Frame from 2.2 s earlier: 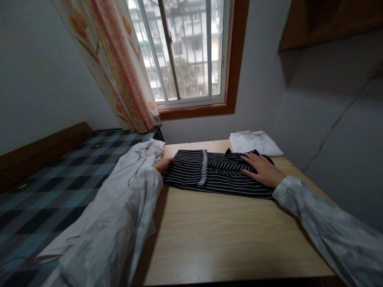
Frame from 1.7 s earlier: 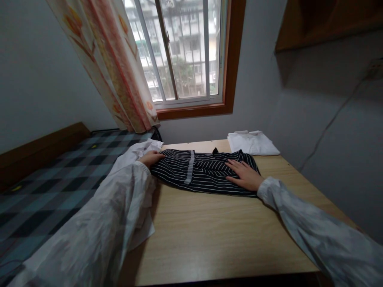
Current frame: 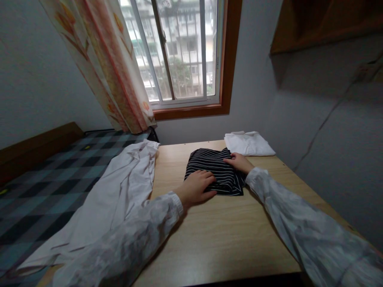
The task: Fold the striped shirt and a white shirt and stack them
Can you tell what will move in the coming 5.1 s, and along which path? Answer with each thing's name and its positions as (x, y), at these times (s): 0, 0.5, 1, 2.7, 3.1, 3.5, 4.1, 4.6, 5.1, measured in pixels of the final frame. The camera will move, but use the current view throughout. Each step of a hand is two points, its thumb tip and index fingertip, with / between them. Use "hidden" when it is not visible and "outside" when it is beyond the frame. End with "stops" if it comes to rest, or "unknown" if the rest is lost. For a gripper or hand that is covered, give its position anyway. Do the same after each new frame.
black and white striped shirt: (214, 168) (218, 167) (221, 172) (212, 173) (210, 176) (210, 176) (211, 172) (212, 170) (211, 167)
left hand: (217, 192)/(217, 185) (223, 186)/(223, 184) (206, 172)/(208, 163) unknown
right hand: (222, 160)/(226, 157) (229, 158)/(231, 155) (237, 163)/(236, 154) (233, 168)/(234, 167) (222, 171)/(217, 163) (220, 180)/(217, 164) (232, 170)/(225, 167) (237, 190)/(228, 174) (235, 173)/(231, 170)

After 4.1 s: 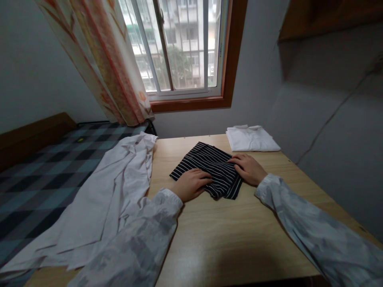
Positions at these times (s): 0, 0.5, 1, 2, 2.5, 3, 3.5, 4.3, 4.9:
black and white striped shirt: (212, 168) (214, 165) (212, 163) (207, 175) stops
left hand: (205, 188)/(215, 184) (197, 180)/(203, 174) (192, 166)/(196, 165) (181, 159)/(177, 154) (181, 155)/(181, 159) (179, 154)/(178, 152) (196, 162)/(197, 162) stops
right hand: (235, 166)/(227, 163) (240, 188)/(231, 170) (238, 169)/(234, 166) (220, 157)/(221, 151) (220, 151)/(222, 153) (223, 148)/(222, 149) (231, 182)/(228, 173) (237, 181)/(228, 176) (231, 174)/(233, 173)

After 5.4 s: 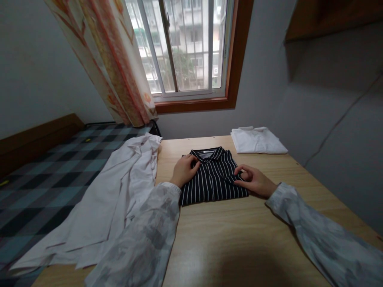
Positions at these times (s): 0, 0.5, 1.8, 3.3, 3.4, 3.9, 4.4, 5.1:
black and white striped shirt: (213, 177) (212, 177) (211, 179) (215, 183) (215, 183) (215, 185) (218, 177) (259, 141)
left hand: (199, 163)/(198, 163) (187, 158)/(183, 157) (184, 156)/(185, 157) (198, 158)/(196, 156) (199, 158)/(197, 155) (192, 197)/(179, 196) (199, 170)/(195, 170) (242, 150)/(238, 148)
right hand: (234, 182)/(236, 177) (234, 170)/(237, 170) (241, 185)/(242, 185) (239, 171)/(249, 171) (239, 169)/(251, 169) (219, 172)/(222, 164) (227, 166)/(227, 163) (265, 126)/(261, 122)

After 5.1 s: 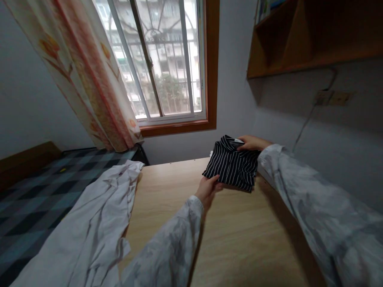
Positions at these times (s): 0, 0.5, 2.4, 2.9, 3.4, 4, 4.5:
black and white striped shirt: (233, 165) (231, 163) (232, 145) (232, 145) (231, 158) stops
left hand: (219, 176)/(216, 173) (215, 168)/(215, 173) (216, 144)/(215, 145) (219, 144)/(217, 145) unknown
right hand: (238, 151)/(234, 147) (236, 149)/(240, 142) (242, 140)/(242, 140) (244, 142)/(244, 139) (245, 157)/(246, 155) (245, 158)/(249, 158) unknown

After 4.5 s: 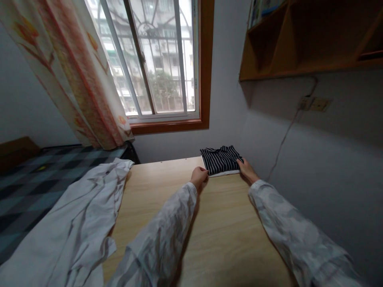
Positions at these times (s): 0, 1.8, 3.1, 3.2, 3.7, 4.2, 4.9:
black and white striped shirt: (221, 160) (194, 193) stops
loose white shirt: (91, 208) (96, 225) (145, 203) (146, 204) (162, 208) (174, 207) (163, 224)
left hand: (211, 171)/(208, 173) (92, 197)/(78, 202) unknown

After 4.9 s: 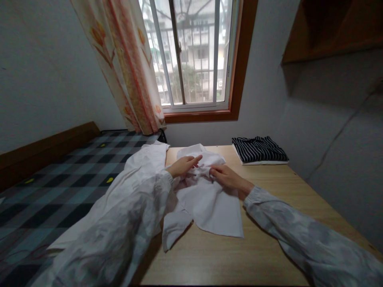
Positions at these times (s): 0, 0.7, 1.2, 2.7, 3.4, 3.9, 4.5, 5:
loose white shirt: (202, 193) (200, 195) (195, 195) (207, 194) (218, 185) (218, 190) (218, 193) (208, 190)
left hand: (202, 157)/(198, 167) (191, 171)/(195, 170) (177, 153)/(176, 155) (176, 149)/(173, 153) (175, 158)/(172, 153) (213, 173)/(213, 165) (226, 171)/(222, 154) (205, 151)/(205, 152)
right hand: (209, 170)/(208, 176) (211, 168)/(207, 164) (215, 152)/(217, 158) (229, 158)/(228, 158) (258, 135)/(258, 137) (222, 153)/(220, 153) (224, 151)/(222, 160) (222, 165)/(219, 148)

